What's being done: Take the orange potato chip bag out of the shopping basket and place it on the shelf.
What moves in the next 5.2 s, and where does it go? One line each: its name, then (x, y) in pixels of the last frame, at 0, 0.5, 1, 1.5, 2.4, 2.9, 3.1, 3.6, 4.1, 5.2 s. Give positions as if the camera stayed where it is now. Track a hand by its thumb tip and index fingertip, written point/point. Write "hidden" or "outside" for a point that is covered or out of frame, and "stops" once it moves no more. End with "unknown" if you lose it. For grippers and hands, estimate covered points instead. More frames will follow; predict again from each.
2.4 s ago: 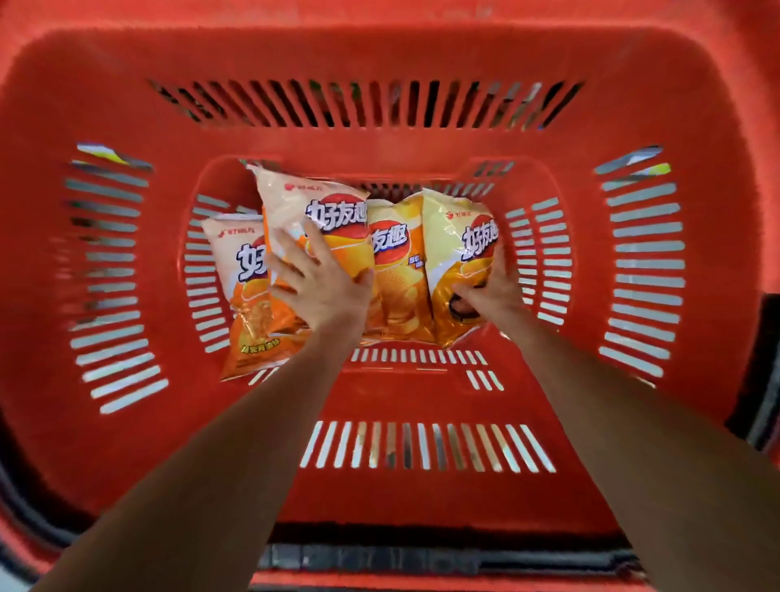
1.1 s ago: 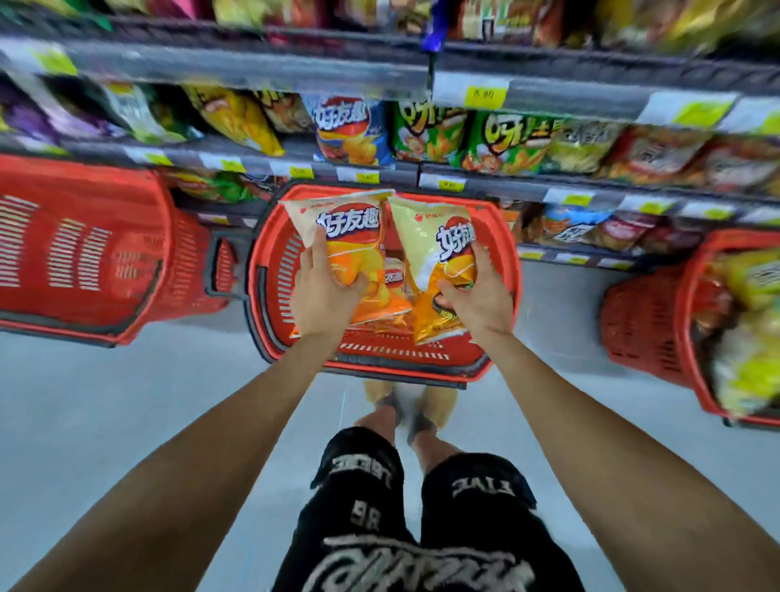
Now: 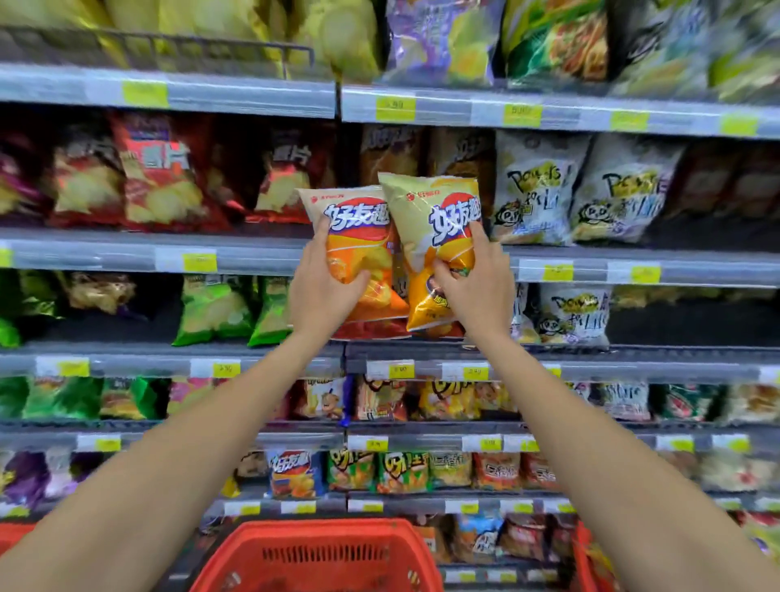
orange potato chip bag: (358, 253) (378, 184) (375, 185) (371, 178) (368, 188) stops
yellow-orange potato chip bag: (439, 248) (442, 183) (437, 185) (445, 181) (448, 187) stops
left hand: (369, 268)/(323, 215) (384, 187)/(346, 145) (379, 204)/(349, 173) (366, 194)/(339, 161) (380, 228)/(368, 208) (362, 352)/(350, 335) (330, 433)/(320, 421) outside outside outside
right hand: (437, 257)/(474, 222) (446, 172)/(471, 155) (441, 203)/(462, 192) (446, 203)/(473, 179) (432, 225)/(441, 209) (400, 345)/(397, 338) (379, 425)/(374, 421) outside outside outside

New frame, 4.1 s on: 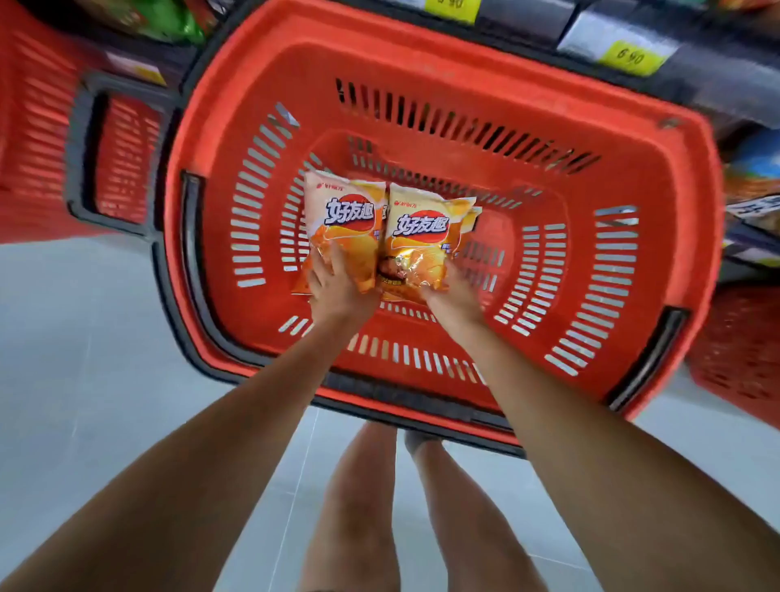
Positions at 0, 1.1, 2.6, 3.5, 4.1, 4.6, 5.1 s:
yellow-orange potato chip bag: (420, 242) (459, 251) hidden hidden hidden hidden hidden
left hand: (376, 288)/(329, 240) (372, 257)/(321, 206) unknown
right hand: (423, 284)/(445, 255) (449, 261)/(494, 232) unknown

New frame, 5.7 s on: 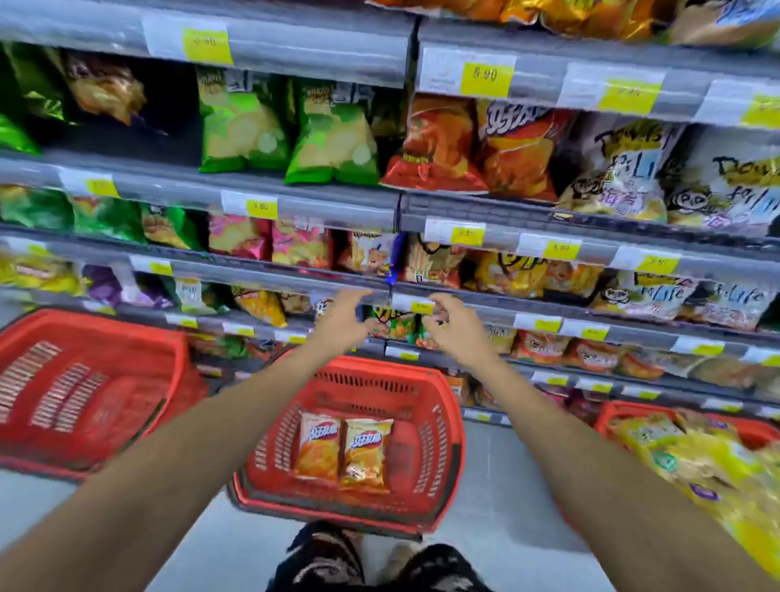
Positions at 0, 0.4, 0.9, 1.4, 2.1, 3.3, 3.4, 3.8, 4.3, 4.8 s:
orange potato chip bag: (318, 447) (318, 447) (318, 447) (318, 447) (319, 447) (360, 271) (370, 232) (410, 39) outside outside
yellow-orange potato chip bag: (366, 454) (366, 454) (366, 454) (366, 454) (364, 451) (477, 277) (494, 240) (566, 56) outside outside
left hand: (375, 322)/(366, 298) (318, 418)/(311, 397) (326, 467)/(313, 441) (339, 459)/(313, 436) (325, 460)/(312, 432) (374, 298)/(318, 238) (383, 258)/(320, 191) (426, 63)/outside outside outside
right hand: (424, 318)/(429, 303) (386, 397)/(393, 388) (352, 449)/(362, 444) (350, 468)/(375, 445) (366, 463)/(376, 441) (477, 302)/(513, 258) (495, 265)/(539, 213) (560, 84)/outside outside outside

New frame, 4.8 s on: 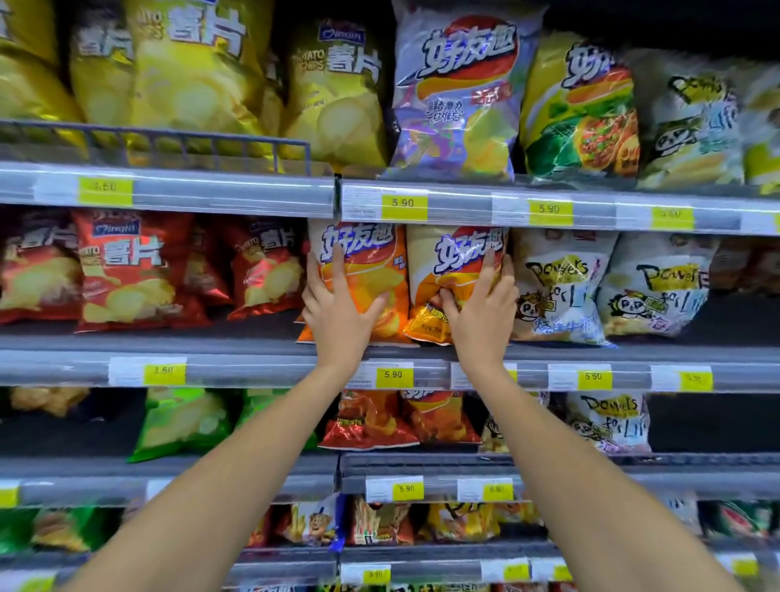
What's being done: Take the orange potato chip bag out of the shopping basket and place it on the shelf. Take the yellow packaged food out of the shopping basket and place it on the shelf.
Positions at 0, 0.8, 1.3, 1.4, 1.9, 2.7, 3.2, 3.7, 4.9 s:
left hand: (387, 290)/(333, 244) (385, 314)/(337, 251) (436, 346)/(392, 283) (466, 357)/(422, 291) (730, 534)/(653, 464) outside outside outside outside
right hand: (441, 294)/(490, 257) (440, 301)/(488, 262) (489, 339)/(544, 297) (518, 351)/(571, 307) (753, 533)/(757, 473) outside outside outside outside

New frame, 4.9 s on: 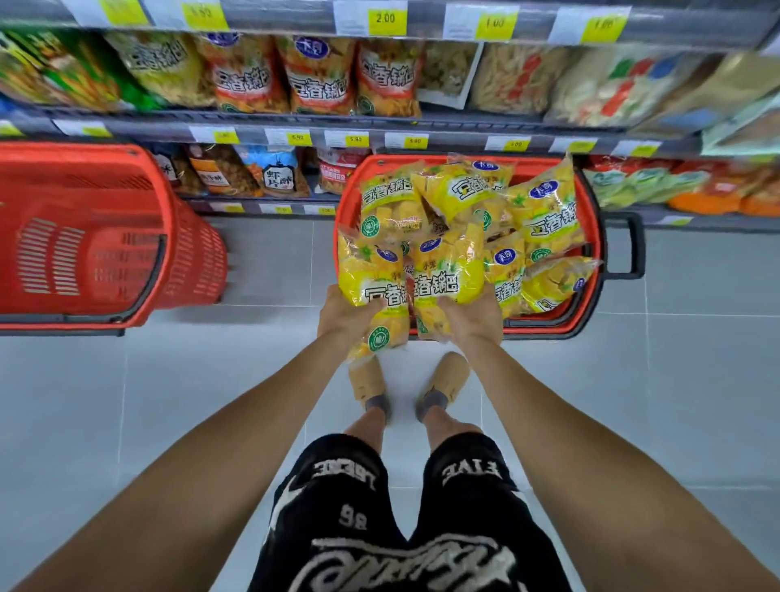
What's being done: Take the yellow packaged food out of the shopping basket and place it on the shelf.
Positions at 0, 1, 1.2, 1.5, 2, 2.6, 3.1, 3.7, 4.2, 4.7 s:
yellow rice cracker pack: (373, 290) outside outside outside outside outside outside outside outside outside
yellow rice cracker pack: (446, 278) outside hidden outside outside outside outside outside outside outside
left hand: (386, 296)/(355, 290) outside unknown
right hand: (440, 293)/(481, 282) outside unknown

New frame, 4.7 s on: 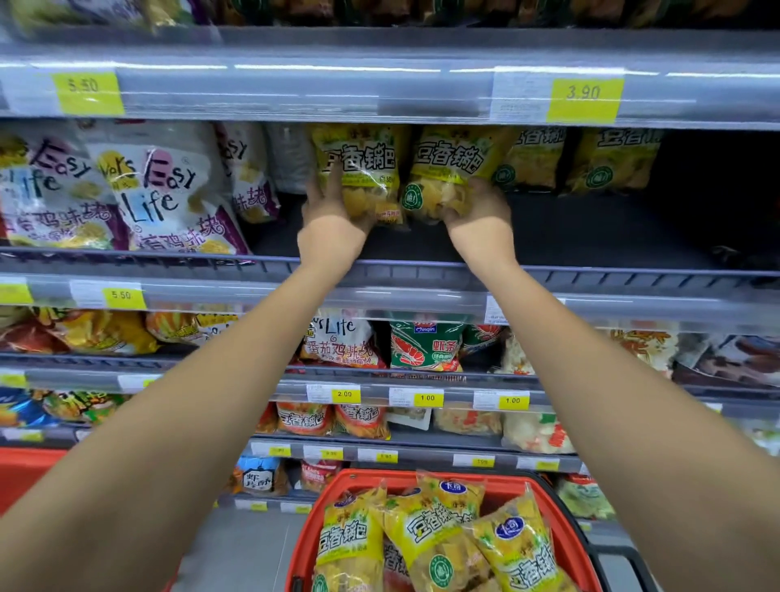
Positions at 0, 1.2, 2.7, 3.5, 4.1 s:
yellow rice cracker pack: (349, 541) (354, 530) (331, 490) (503, 301) (553, 185)
yellow rice cracker pack: (429, 541) (429, 541) (439, 491) (706, 304) (709, 188)
left hand: (373, 211)/(338, 162) (385, 559)/(352, 519) (335, 541)/(286, 472) (521, 370)/(454, 255) (599, 195)/(534, 182)
right hand: (447, 204)/(463, 184) (483, 578)/(489, 553) (429, 531)/(468, 475) (709, 324)/outside (714, 184)/(777, 171)

